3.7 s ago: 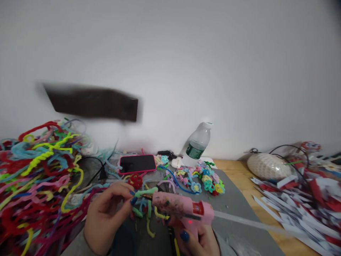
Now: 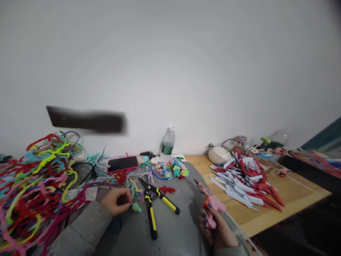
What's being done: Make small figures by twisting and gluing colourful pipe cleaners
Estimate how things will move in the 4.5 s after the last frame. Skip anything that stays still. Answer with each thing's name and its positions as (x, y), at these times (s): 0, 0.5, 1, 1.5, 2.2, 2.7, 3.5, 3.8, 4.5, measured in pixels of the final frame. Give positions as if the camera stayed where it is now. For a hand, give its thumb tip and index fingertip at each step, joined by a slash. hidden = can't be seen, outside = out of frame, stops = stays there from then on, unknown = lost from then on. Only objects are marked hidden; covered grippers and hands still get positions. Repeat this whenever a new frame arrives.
pink hot glue gun: (211, 202) (201, 211) (201, 210) (200, 212) (199, 215) stops
mint green pipe cleaner figure: (136, 207) (134, 212) stops
red pipe cleaner figure: (167, 190) (167, 190) (167, 190) (167, 190) (165, 191) (164, 191) (193, 170) (163, 182) (154, 175)
left hand: (131, 207)/(130, 204) (130, 212)/(126, 209) (129, 212)/(126, 208) (122, 214)/(125, 212) (123, 213)/(124, 210) stops
right hand: (207, 206)/(205, 210) (194, 211)/(190, 214) (195, 213)/(193, 221) unknown

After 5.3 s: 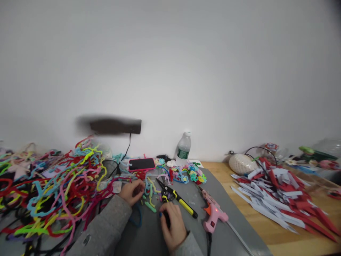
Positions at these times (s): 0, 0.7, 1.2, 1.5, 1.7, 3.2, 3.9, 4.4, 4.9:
lime green pipe cleaner: hidden hidden hidden hidden hidden (38, 228) (102, 218) (146, 212) (170, 223)
left hand: (142, 194)/(144, 191) (141, 193)/(142, 182) (72, 173)/(68, 162) (73, 172)/(73, 170) (94, 180)/(96, 171) (61, 214)/(73, 194) unknown
right hand: (164, 215)/(160, 215) (163, 210)/(161, 212) (164, 211)/(161, 212) (163, 210)/(161, 212) (163, 210)/(161, 212) (165, 210)/(162, 211) (163, 210)/(161, 211) (159, 223)/(144, 224) (181, 198)/(172, 202)

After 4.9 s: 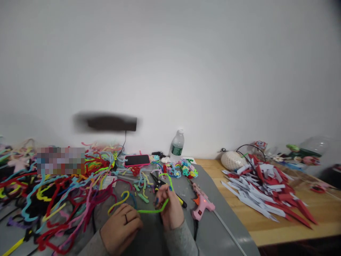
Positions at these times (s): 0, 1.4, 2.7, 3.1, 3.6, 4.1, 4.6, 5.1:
lime green pipe cleaner: (159, 208) (159, 201) (143, 191) (144, 192) (141, 193) (142, 190) (143, 186) (144, 188)
right hand: (169, 187)/(161, 191) (169, 190)/(160, 197) (153, 180)/(144, 190) (153, 183)/(149, 184) (147, 186)/(146, 186) (144, 189)/(143, 187) (142, 191)/(143, 189) (149, 185)/(151, 185)

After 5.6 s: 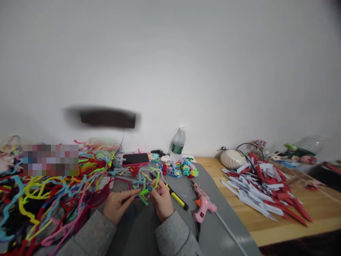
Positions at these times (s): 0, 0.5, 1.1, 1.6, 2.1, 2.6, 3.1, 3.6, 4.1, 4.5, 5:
lime green pipe cleaner: (146, 191) (145, 190) (142, 193) (145, 191) (143, 191) (145, 189) (145, 190) (146, 190) (146, 189) (141, 193) (140, 195)
left hand: (133, 196)/(141, 190) (135, 195)/(136, 194) (138, 199)/(136, 198) (134, 194)/(137, 192) (131, 191)/(131, 189) (131, 192)/(134, 188) (132, 192)/(134, 187) (132, 193)/(135, 192) stops
right hand: (149, 188)/(152, 185) (147, 188)/(148, 187) (147, 190)/(147, 193) (145, 191)/(146, 194) (147, 190)/(147, 191) (151, 186)/(152, 188) (151, 187)/(153, 189) (152, 186)/(154, 188) (152, 185)/(153, 187) (144, 193)/(145, 194) (140, 199)/(142, 197)

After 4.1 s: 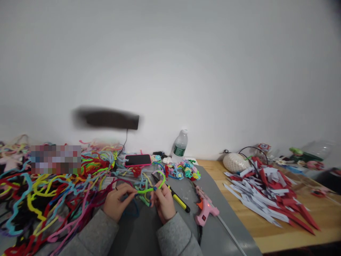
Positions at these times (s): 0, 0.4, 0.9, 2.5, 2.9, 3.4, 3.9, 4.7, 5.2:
lime green pipe cleaner: (149, 190) (144, 193) (142, 195) (142, 196) (144, 194) (146, 197) (146, 193) stops
left hand: (135, 193)/(136, 193) (138, 196)/(138, 192) (137, 193)/(138, 192) (142, 201)/(137, 196) (143, 205)/(137, 204) (144, 210)/(140, 208) (142, 202)/(142, 198) (140, 202)/(142, 201) (138, 196)/(138, 197)
right hand: (155, 186)/(156, 188) (147, 194)/(148, 194) (143, 199)/(144, 197) (148, 193)/(146, 195) (149, 195)/(148, 192) (146, 198)/(148, 193) (147, 193)/(150, 190) (150, 189)/(151, 188) (147, 192)/(148, 190)

